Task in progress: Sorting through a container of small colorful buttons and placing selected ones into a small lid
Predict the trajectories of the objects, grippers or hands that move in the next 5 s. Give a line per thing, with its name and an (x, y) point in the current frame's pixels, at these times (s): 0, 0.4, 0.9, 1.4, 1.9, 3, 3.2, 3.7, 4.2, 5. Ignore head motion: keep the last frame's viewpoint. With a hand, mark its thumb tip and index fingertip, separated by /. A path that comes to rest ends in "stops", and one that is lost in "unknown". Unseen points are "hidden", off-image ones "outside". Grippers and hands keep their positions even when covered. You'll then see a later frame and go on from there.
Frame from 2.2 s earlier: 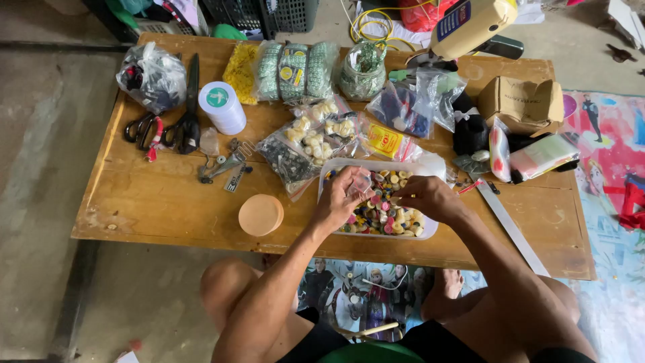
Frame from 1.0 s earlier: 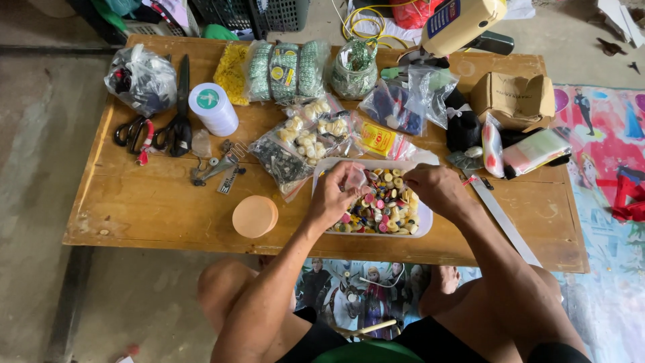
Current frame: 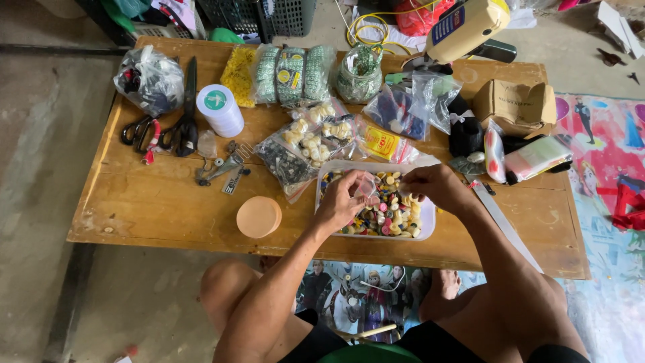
small clear zip bag with cream buttons: (363, 187) (371, 193) (374, 200) (356, 180) (354, 181) (365, 189) (368, 192) (360, 183) (353, 181) (347, 180)
left hand: (378, 202)/(374, 181) (387, 209)/(383, 189) (383, 214)/(384, 193) (369, 191)/(364, 172) (370, 191)/(364, 172) (377, 200)/(376, 183) (378, 206)/(379, 191) (373, 197)/(370, 175) (367, 193)/(364, 174) (362, 191)/(358, 170)
right hand: (405, 189)/(402, 183) (397, 195)/(393, 189) (388, 199)/(377, 195) (393, 215)/(388, 213) (371, 195)/(371, 190) (390, 190)/(386, 184) (382, 193)/(376, 192) (402, 189)/(404, 190) (387, 186)/(378, 177) (375, 184)/(374, 182)

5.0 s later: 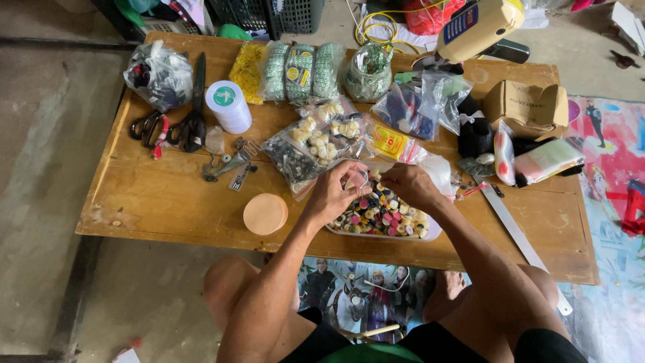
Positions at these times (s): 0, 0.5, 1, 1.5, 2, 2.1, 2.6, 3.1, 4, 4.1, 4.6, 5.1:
small clear zip bag with cream buttons: (356, 178) (352, 180) (355, 182) (369, 188) (356, 177) (355, 177) (371, 186) (372, 186) (365, 183) (366, 183) (368, 185) (373, 190)
left hand: (370, 190)/(366, 168) (367, 191)/(364, 169) (369, 194)/(364, 174) (384, 196)/(383, 183) (371, 186)/(364, 168) (371, 187)/(365, 168) (384, 200)/(380, 183) (386, 196)/(388, 185) (380, 195)/(376, 175) (380, 195)/(376, 175) (381, 199)/(379, 178) (383, 204)/(383, 186)
right hand: (382, 183)/(381, 181) (369, 190)/(369, 185) (384, 180)/(382, 173) (374, 186)/(372, 179) (378, 200)/(372, 193) (379, 199)/(376, 193) (397, 184)/(393, 177) (395, 182)/(389, 176) (408, 214)/(406, 205) (405, 208)/(406, 205) (399, 202)/(397, 198) (391, 192)/(390, 188)

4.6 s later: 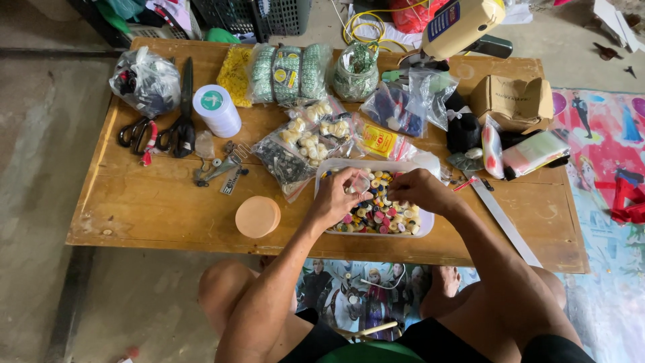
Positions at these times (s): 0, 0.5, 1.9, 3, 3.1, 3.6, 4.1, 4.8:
small clear zip bag with cream buttons: (358, 185) (363, 189) (362, 186) (334, 178) (337, 178) (341, 179) (330, 177) (322, 179)
left hand: (372, 197)/(368, 177) (374, 203)/(374, 185) (373, 197)/(373, 184) (349, 188)/(343, 169) (352, 189)/(347, 172) (358, 190)/(352, 175) (346, 186)/(341, 167) (338, 189)/(333, 170)
right hand: (390, 200)/(388, 196) (381, 190)/(380, 186) (380, 182)/(373, 179) (370, 182)/(371, 180) (370, 177)/(369, 172) (359, 173)/(356, 167) (352, 184)/(351, 180) (345, 184)/(346, 182)

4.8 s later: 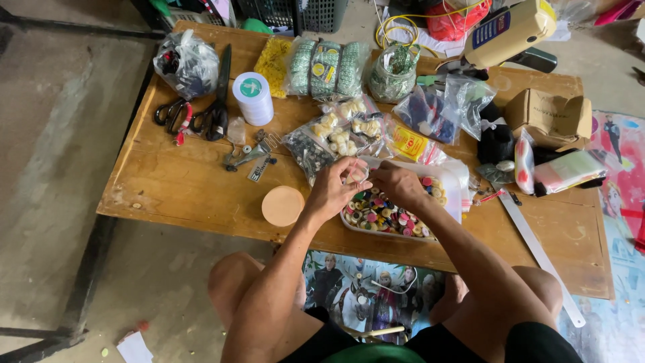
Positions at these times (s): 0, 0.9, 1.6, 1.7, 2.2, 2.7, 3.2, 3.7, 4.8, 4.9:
small clear zip bag with cream buttons: (355, 174) (393, 187) (364, 162) (364, 162) (371, 175) (369, 174) (357, 162) (361, 162) (389, 182) (392, 177)
left hand: (370, 186)/(366, 166) (406, 204)/(401, 186) (379, 175)/(375, 155) (379, 174)/(375, 156) (385, 187)/(381, 169) (378, 172)/(375, 159) (374, 168)/(365, 151) (378, 166)/(369, 151) (406, 198)/(403, 176) (402, 194)/(402, 181)
right hand: (372, 182)/(372, 181) (396, 192)/(392, 183) (372, 188)/(375, 189) (368, 178)/(373, 188) (394, 165)/(393, 160) (393, 163)/(391, 158) (366, 178)/(372, 188) (378, 185)/(381, 189) (391, 179)/(383, 172) (400, 171)/(389, 164)

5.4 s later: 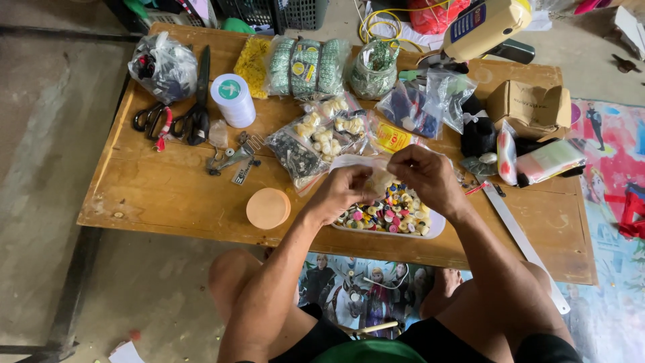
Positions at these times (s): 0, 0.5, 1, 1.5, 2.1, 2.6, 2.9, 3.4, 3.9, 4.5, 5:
small clear zip bag with cream buttons: (378, 182) (383, 182) (381, 187) (375, 187) (373, 184) (365, 178) (356, 150) (344, 114) stops
small empty clear zip bag: hidden hidden hidden hidden hidden hidden hidden hidden (453, 177) (444, 163) (406, 189)
left hand: (382, 194)/(385, 177) (377, 177)/(381, 171) (377, 171)/(378, 173) (376, 176)/(376, 176) (375, 177)/(376, 176) (364, 168)/(365, 171) (311, 145)/(312, 137) (346, 153)/(348, 155) (359, 158)/(363, 160) (383, 171)/(379, 157) (406, 197)/(414, 187)
right hand: (392, 170)/(391, 165) (392, 170)/(395, 160) (388, 171)/(392, 155) (378, 181)/(379, 163) (377, 182)/(377, 163) (374, 176)/(374, 175) (373, 139)/(369, 141) (402, 113)/(400, 112) (443, 181)/(459, 195) (459, 153)/(455, 159) (404, 177)/(408, 190)

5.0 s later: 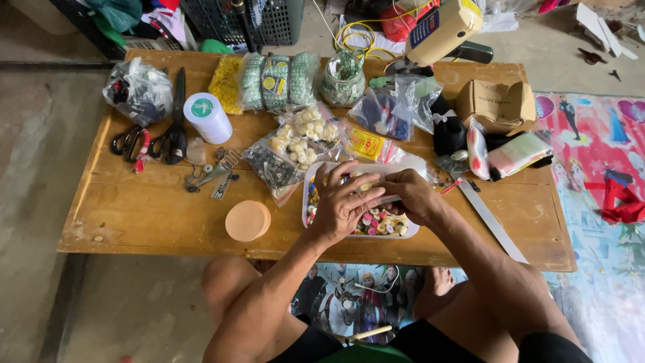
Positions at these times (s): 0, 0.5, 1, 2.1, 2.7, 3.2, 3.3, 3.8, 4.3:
small empty clear zip bag: (377, 194) (360, 190) (368, 190) (365, 191) (368, 198) (364, 197) (362, 202) stops
left hand: (378, 202)/(383, 192) (367, 188)/(368, 190) (367, 187)/(373, 187) (383, 208)/(370, 179) (387, 209)/(382, 167) (370, 206)/(375, 195) (370, 213)/(371, 201) (370, 213)/(365, 212) (372, 213)/(363, 205)
right hand: (374, 182)/(379, 195) (374, 191)/(369, 178) (377, 188)/(375, 185) (371, 195)/(369, 192) (375, 193)/(368, 192) (378, 203)/(370, 195) (376, 207)/(372, 200) stops

